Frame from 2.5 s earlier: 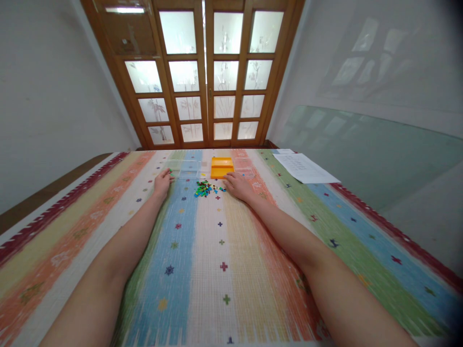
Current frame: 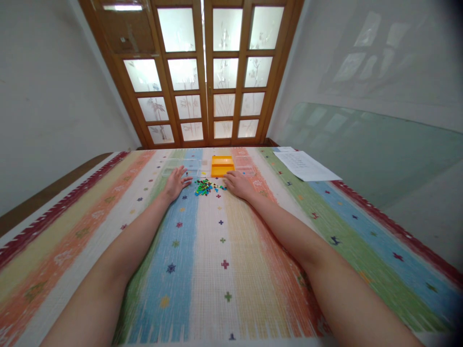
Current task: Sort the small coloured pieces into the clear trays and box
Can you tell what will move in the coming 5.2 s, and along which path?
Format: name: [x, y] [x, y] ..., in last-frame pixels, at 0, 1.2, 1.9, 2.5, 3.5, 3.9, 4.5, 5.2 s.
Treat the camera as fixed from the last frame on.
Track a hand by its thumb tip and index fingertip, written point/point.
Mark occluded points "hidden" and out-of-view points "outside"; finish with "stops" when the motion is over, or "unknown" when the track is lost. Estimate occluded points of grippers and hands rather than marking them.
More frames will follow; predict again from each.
small green piece: hidden hidden hidden hidden [197, 185] [195, 182] [190, 177] [177, 172]
left hand: [178, 168]/[185, 166] [194, 184]/[199, 180] [192, 186]/[195, 185] [193, 186]/[194, 186] [196, 188]/[198, 188] [194, 184]/[195, 184] [191, 178]/[191, 178] [177, 173]/[176, 169]

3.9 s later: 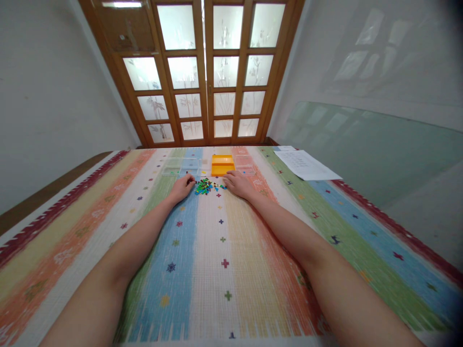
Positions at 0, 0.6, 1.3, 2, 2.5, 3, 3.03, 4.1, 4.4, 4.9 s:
small green piece: [195, 181] [190, 176] [177, 171] hidden hidden hidden hidden hidden hidden hidden
small green piece: hidden hidden hidden hidden hidden [197, 187] [197, 186] [193, 181] [188, 176] [176, 171]
left hand: [194, 183]/[195, 183] [191, 177]/[191, 177] [177, 172]/[176, 168] [178, 175]/[175, 166] [194, 188]/[197, 187] [196, 190]/[200, 189] [196, 190]/[200, 189] [192, 183]/[193, 182] [189, 177]/[188, 177] [175, 172]/[174, 169]

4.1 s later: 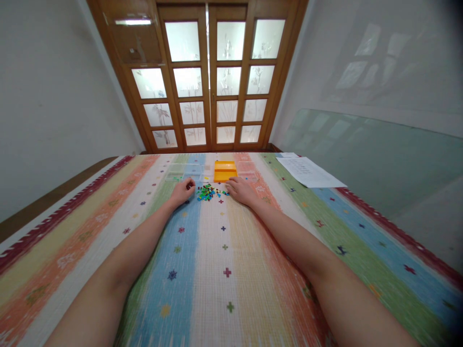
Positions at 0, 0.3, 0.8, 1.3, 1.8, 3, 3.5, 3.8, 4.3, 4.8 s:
small green piece: [195, 187] [191, 181] [179, 177] [179, 179] hidden hidden hidden hidden hidden hidden
left hand: [195, 189]/[196, 188] [192, 183]/[191, 183] [178, 177]/[177, 174] [178, 180]/[173, 169] [210, 193]/[215, 189] [210, 184]/[216, 179] [199, 181]/[201, 180] [198, 195]/[195, 195] [195, 202]/[194, 200] [194, 197]/[193, 196]

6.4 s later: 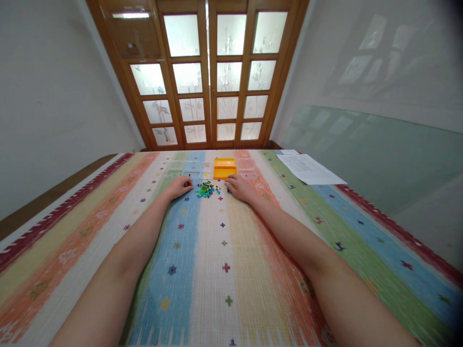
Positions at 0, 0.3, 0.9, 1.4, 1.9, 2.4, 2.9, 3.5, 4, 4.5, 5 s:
small green piece: [192, 187] [193, 187] [180, 173] [171, 172] hidden hidden hidden hidden hidden hidden hidden
small green piece: hidden hidden hidden hidden hidden [198, 190] [197, 185] [181, 172] hidden hidden hidden
left hand: [193, 188]/[191, 188] [193, 189]/[192, 188] [180, 175]/[180, 174] [171, 176]/[170, 168] [186, 182]/[188, 180] [196, 193]/[197, 191] [197, 188]/[197, 187] [181, 176]/[184, 173] [178, 177]/[175, 166] [198, 187]/[201, 185] [197, 187]/[197, 187]

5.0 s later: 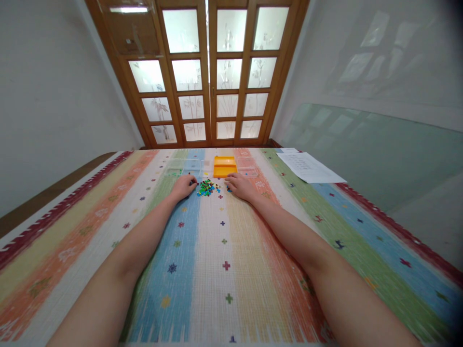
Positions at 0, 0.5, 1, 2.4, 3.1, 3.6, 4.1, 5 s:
small dark red piece: [197, 182] [187, 174] [187, 173] hidden hidden hidden hidden hidden
small blue piece: hidden hidden hidden hidden hidden [227, 190] [226, 188] [233, 175]
left hand: [197, 185]/[197, 185] [186, 176]/[186, 174] [187, 176]/[188, 168] [195, 182]/[199, 177] [196, 182]/[200, 177] [196, 182]/[200, 178] [197, 182]/[201, 179] [199, 184]/[203, 181]
right hand: [227, 182]/[224, 182] [227, 183]/[224, 182] [227, 182]/[224, 182] [245, 172]/[242, 171] [251, 170]/[246, 169] [230, 192]/[234, 191] [228, 187]/[229, 189] [234, 177]/[233, 179]

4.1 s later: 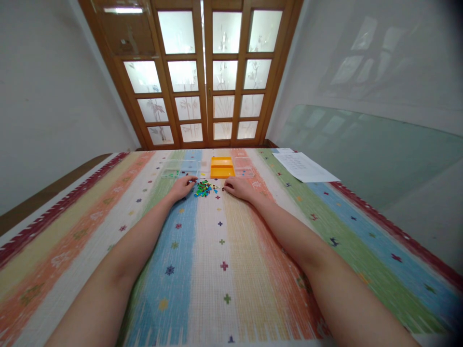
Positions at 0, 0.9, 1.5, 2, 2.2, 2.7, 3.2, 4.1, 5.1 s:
small blue piece: [224, 188] [230, 176] [247, 168] hidden hidden hidden hidden hidden hidden
left hand: [194, 183]/[198, 180] [196, 185]/[200, 182] [205, 189]/[209, 185] [207, 189]/[211, 186] [206, 188]/[210, 185] [206, 189]/[211, 186] stops
right hand: [225, 188]/[226, 190] [231, 177]/[230, 179] [249, 171]/[245, 166] [233, 177]/[230, 178] [229, 180]/[225, 182] [222, 190]/[218, 192] [222, 187]/[219, 189] [223, 185]/[218, 181] [221, 190]/[215, 191]

